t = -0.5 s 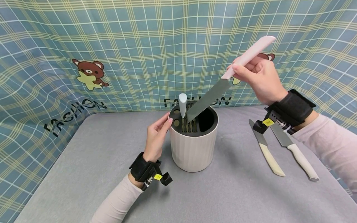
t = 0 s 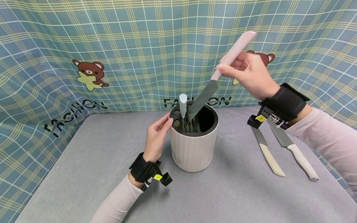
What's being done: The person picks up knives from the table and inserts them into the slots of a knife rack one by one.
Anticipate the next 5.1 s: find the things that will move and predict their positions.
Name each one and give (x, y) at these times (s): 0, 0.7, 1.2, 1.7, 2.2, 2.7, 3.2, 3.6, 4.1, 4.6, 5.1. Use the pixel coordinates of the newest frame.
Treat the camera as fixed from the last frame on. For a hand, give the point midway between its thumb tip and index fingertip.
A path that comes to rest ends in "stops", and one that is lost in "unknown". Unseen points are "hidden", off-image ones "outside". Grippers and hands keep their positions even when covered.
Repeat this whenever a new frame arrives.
pink-handled knife: (216, 77) (203, 88) (194, 103) (192, 106) (192, 107) (189, 114) stops
right hand: (221, 66) (206, 79) (195, 98) (191, 112) (190, 114) (201, 107) (232, 112) (249, 122) (262, 136) (266, 147) (269, 155)

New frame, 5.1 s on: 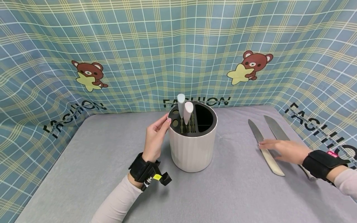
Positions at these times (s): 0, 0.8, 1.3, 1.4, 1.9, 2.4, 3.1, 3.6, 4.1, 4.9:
slim cream-handled knife: (264, 147) (264, 147) (264, 148) (264, 148) (263, 149) (259, 146) (258, 141) (260, 130) (261, 120) (263, 111)
right hand: (268, 155) (268, 157) (267, 157) (267, 157) (265, 158) (259, 154) (258, 141) (257, 130) (263, 120) (271, 108)

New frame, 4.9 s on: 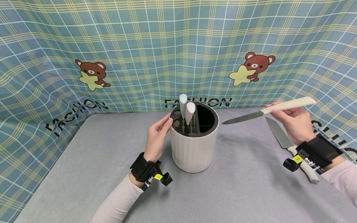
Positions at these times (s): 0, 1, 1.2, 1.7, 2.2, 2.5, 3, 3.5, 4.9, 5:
slim cream-handled knife: (266, 111) (269, 94) (266, 89) (257, 87) (248, 85) (244, 86) (238, 84) (230, 83) (211, 93) (208, 94)
right hand: (273, 109) (281, 89) (279, 85) (269, 81) (259, 79) (254, 79) (247, 77) (237, 77) (216, 90) (212, 92)

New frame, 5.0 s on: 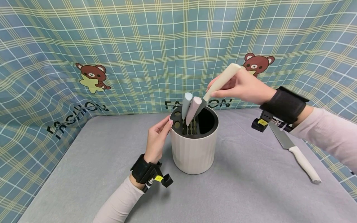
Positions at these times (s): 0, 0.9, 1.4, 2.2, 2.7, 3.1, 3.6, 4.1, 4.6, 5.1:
slim cream-handled knife: (208, 96) (200, 99) (197, 101) (194, 110) stops
right hand: (211, 94) (198, 108) (196, 109) (224, 106) (251, 109) (268, 116) (284, 131) (294, 142) (303, 155) (302, 161)

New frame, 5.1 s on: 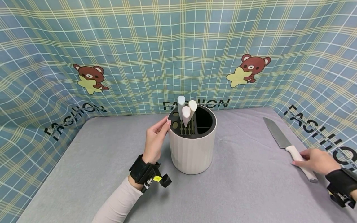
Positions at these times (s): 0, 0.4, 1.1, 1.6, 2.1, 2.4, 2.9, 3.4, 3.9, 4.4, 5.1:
wide-bladed white-handled knife: (289, 148) (290, 148) (296, 137) (297, 128) (295, 122) (289, 121) (282, 123) (274, 122) (264, 124) (259, 127) (251, 132)
left hand: (169, 118) (168, 119) (168, 119) (169, 119) (169, 119) (168, 119) (167, 121) (168, 126) (198, 134) (235, 137) (258, 127)
right hand: (299, 160) (300, 159) (309, 144) (313, 131) (312, 120) (304, 117) (295, 116) (286, 114) (276, 115) (267, 116) (257, 123)

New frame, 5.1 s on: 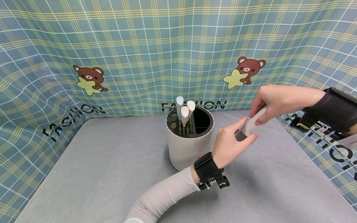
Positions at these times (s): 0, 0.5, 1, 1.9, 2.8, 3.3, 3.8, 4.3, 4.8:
wide-bladed white-handled knife: (247, 129) (245, 130) (242, 128) (243, 128) (245, 125) (246, 124) (249, 120) (266, 111) (272, 108)
left hand: (254, 126) (253, 128) (249, 126) (245, 128) (179, 131) (164, 119) (168, 117) stops
right hand: (253, 122) (250, 124) (250, 110) (249, 112) (253, 108) (254, 107) (260, 102) (287, 92) (297, 91)

